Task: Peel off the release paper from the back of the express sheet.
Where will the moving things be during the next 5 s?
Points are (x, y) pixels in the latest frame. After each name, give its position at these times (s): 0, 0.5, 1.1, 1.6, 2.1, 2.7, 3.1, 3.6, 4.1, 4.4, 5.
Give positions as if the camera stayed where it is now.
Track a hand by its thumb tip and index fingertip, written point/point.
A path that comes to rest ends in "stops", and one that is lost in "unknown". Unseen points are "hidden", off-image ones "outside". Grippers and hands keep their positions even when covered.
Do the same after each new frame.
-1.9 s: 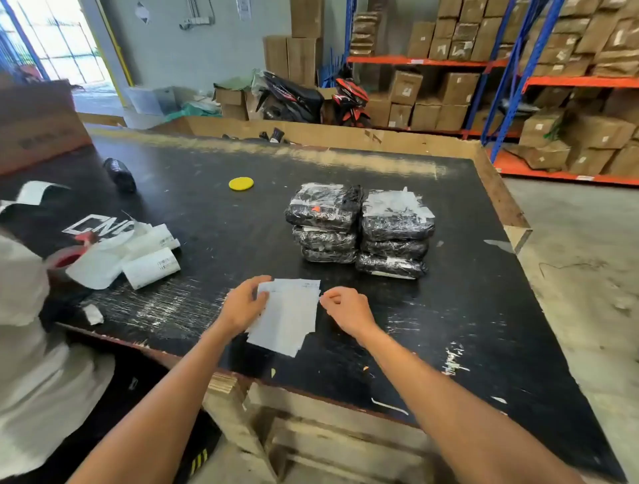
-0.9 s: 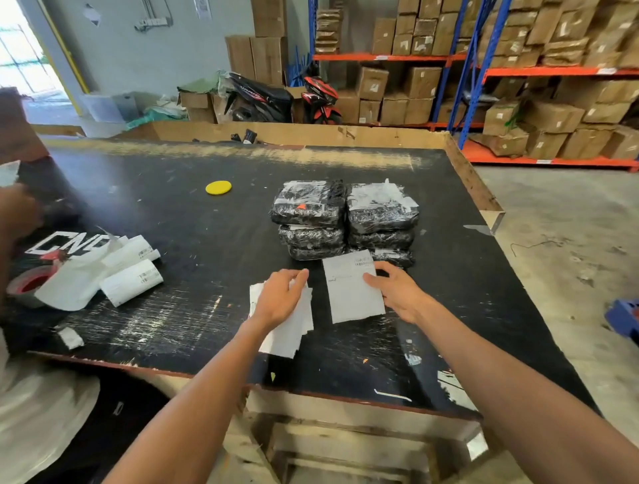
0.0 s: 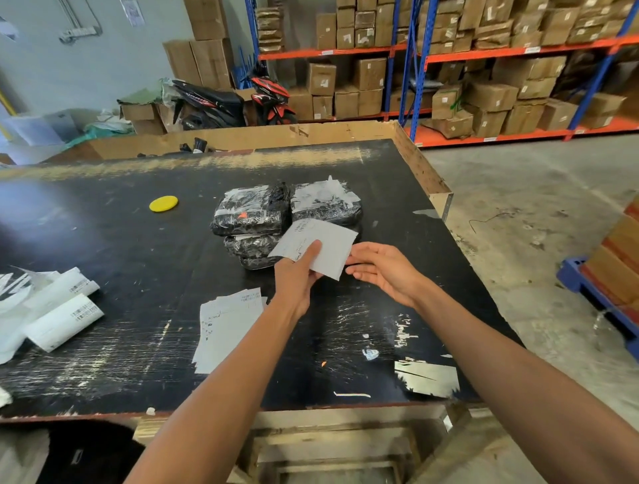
white express label sheet: (316, 247) (314, 252) (340, 266) (356, 266) (367, 250) (364, 254) (353, 238) (349, 241) (315, 244) (286, 208) (341, 233)
white release paper: hidden hidden hidden hidden hidden hidden hidden hidden (363, 263) (398, 285) (318, 326)
left hand: (319, 244)/(314, 238) (318, 251)/(316, 250) (330, 244)/(332, 242) (341, 246)/(339, 240) (335, 245)/(339, 242) (325, 241)/(331, 244) (334, 232)/(339, 232) (329, 237)/(335, 238) (293, 232)/(295, 230) (262, 208)/(263, 206) (326, 224)/(330, 226)
right hand: (351, 252)/(343, 253) (345, 257)/(339, 259) (348, 251)/(343, 254) (350, 253)/(344, 256) (348, 252)/(343, 255) (346, 252)/(341, 254) (336, 232)/(337, 236) (345, 230)/(343, 235) (393, 265)/(390, 265) (417, 288)/(416, 285) (383, 231)/(366, 248)

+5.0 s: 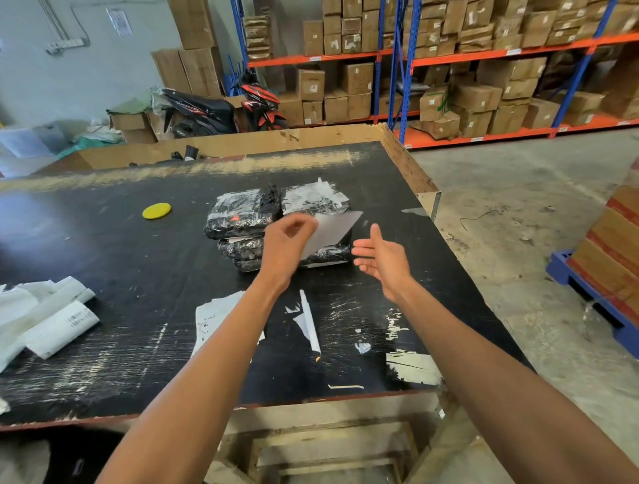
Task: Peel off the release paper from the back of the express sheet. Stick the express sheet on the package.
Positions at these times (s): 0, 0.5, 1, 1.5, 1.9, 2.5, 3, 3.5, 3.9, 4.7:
white express label sheet: (329, 231) (389, 242) (365, 232) (323, 191) (308, 185) (311, 192) (311, 198) (314, 204) (314, 206) (346, 197)
black plastic-wrapped package: (315, 203) (315, 203) (315, 203) (315, 203) (315, 203) (315, 203) (315, 203) (315, 203) (315, 203) (347, 198)
left hand: (315, 223)/(319, 224) (352, 256)/(351, 236) (349, 231)/(347, 230) (303, 191)/(304, 191) (288, 187)/(288, 187) (292, 205)/(294, 195) (295, 203)/(280, 171) (304, 190)/(298, 188) (299, 189)/(287, 182) (322, 168)/(318, 163)
right hand: (371, 229)/(355, 245) (402, 236)/(403, 229) (380, 227)/(390, 203) (343, 187)/(347, 186) (326, 184)/(327, 180) (323, 194)/(328, 188) (324, 197)/(327, 194) (320, 190)/(314, 188) (325, 186)/(340, 191) (358, 190)/(355, 201)

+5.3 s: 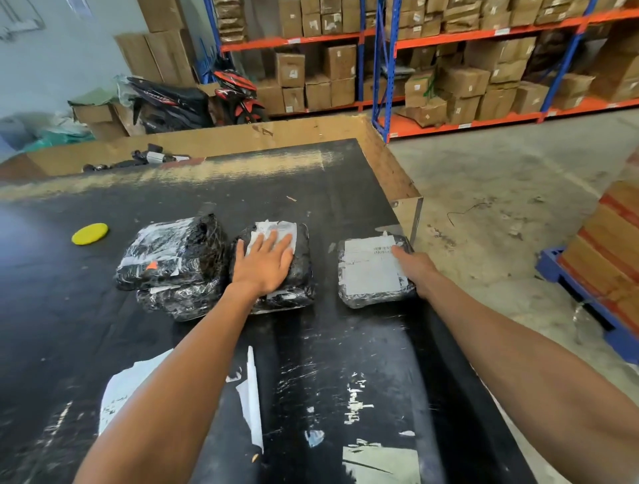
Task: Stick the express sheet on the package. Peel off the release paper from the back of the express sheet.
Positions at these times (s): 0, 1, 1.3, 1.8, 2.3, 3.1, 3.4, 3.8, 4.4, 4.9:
white express label sheet: (130, 391) (130, 391) (126, 433) (157, 392) (236, 378) (257, 363) (254, 364) (252, 363) (282, 356) (295, 307)
left hand: (288, 250)/(288, 233) (147, 375)/(172, 359) (154, 389)/(147, 361) (137, 388)/(137, 361) (232, 336)/(240, 329) (277, 304)/(281, 312) (275, 309)/(280, 313) (274, 308)/(279, 312) (288, 288)/(280, 292) (278, 297)/(279, 291)
right hand: (389, 247)/(395, 263) (202, 372)/(203, 370) (173, 376)/(190, 394) (206, 350)/(211, 352) (272, 342)/(276, 330) (304, 332)/(296, 335) (302, 338)/(295, 342) (302, 339)/(296, 350) (289, 301)/(283, 311) (297, 300)/(289, 306)

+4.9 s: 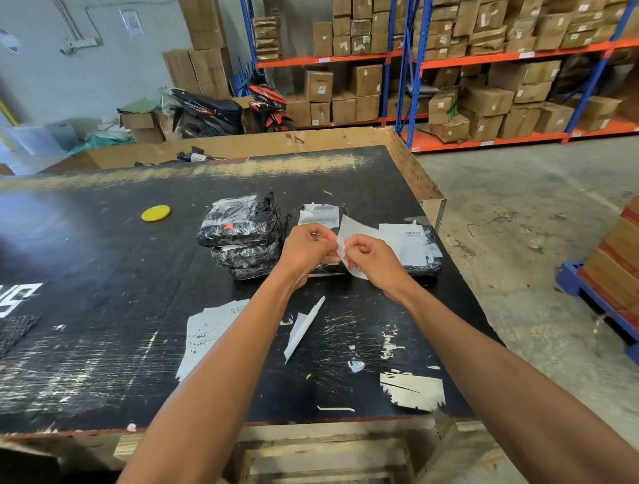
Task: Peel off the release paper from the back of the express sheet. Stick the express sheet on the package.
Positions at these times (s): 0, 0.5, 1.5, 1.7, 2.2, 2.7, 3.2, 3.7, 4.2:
white express label sheet: (357, 242) (348, 255) (355, 233) (347, 230) (290, 225) (319, 232) (381, 250) (336, 222) (313, 202)
white release paper: hidden hidden hidden hidden (373, 282) (309, 345) stops
left hand: (334, 250)/(335, 244) (323, 255)/(323, 246) (325, 236)/(333, 236) (309, 238)/(315, 237) (258, 224)/(257, 225) (286, 233)/(288, 230) (306, 232)/(321, 243) (311, 231)/(314, 231) (285, 218)/(293, 215)
right hand: (348, 254)/(342, 256) (340, 240)/(341, 247) (347, 241)/(346, 241) (368, 247)/(365, 243) (395, 294)/(388, 281) (363, 274)/(381, 251) (396, 257)/(396, 253) (351, 241)/(353, 224) (323, 228)/(328, 208)

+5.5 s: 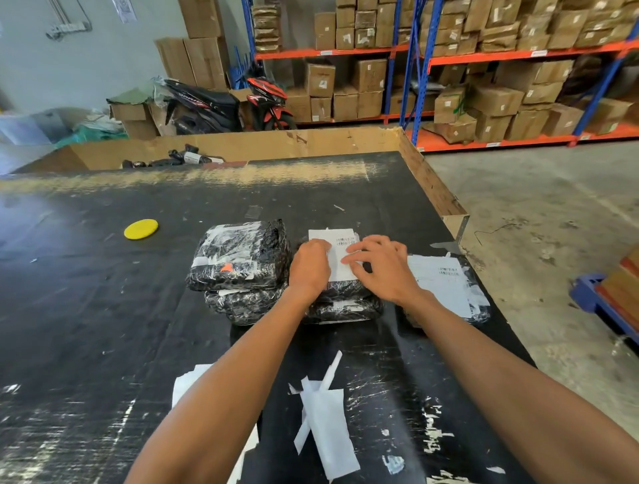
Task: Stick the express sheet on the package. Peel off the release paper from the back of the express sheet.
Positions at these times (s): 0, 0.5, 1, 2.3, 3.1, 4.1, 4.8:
white express label sheet: (334, 253) (340, 256) (342, 254) (440, 265) (450, 267) stops
white express label sheet: (195, 389) (195, 389) (195, 389) (195, 389) (195, 389) (193, 458) (384, 420)
black plastic-wrapped package: (337, 267) (337, 267) (339, 263) (438, 273) (448, 274) stops
left hand: (316, 255)/(325, 247) (325, 240)/(316, 232) (319, 238)/(314, 226) (368, 281)/(363, 262) (248, 357)/(274, 355) (203, 376)/(207, 347) (328, 310)/(332, 308)
right hand: (352, 260)/(342, 262) (355, 238)/(362, 234) (357, 235)/(364, 253) (467, 245)/(473, 240) (305, 333)/(298, 334) (289, 331)/(285, 323) (364, 326)/(360, 319)

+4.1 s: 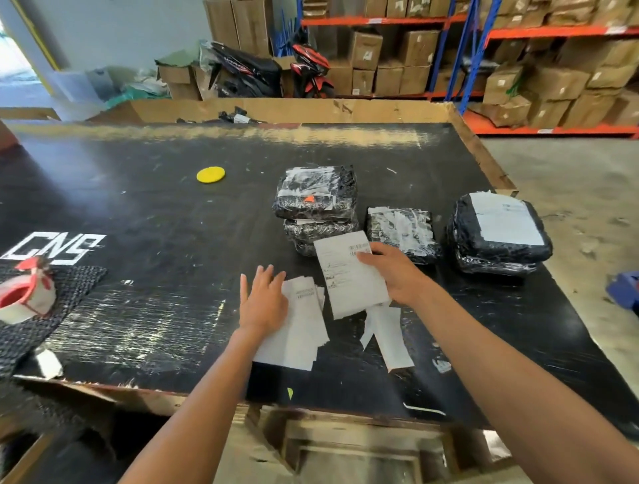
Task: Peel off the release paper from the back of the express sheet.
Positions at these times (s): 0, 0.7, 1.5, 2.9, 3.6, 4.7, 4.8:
white express label sheet: (350, 273) (431, 235) (482, 233) (474, 245) (413, 221) (490, 262) (483, 255)
white release paper: hidden hidden hidden hidden (473, 254) (382, 369) (382, 369)
left hand: (279, 290)/(280, 269) (397, 239)/(398, 240) (443, 217)/(437, 218) (429, 223)/(428, 227) (352, 200)/(351, 200) (437, 269)/(435, 265) (432, 278)/(429, 262)
right hand: (358, 257)/(353, 252) (429, 254)/(423, 250) (441, 226)/(439, 218) (437, 221)/(442, 213) (478, 268)/(459, 268) (462, 247)/(456, 242) (471, 240)/(468, 232)

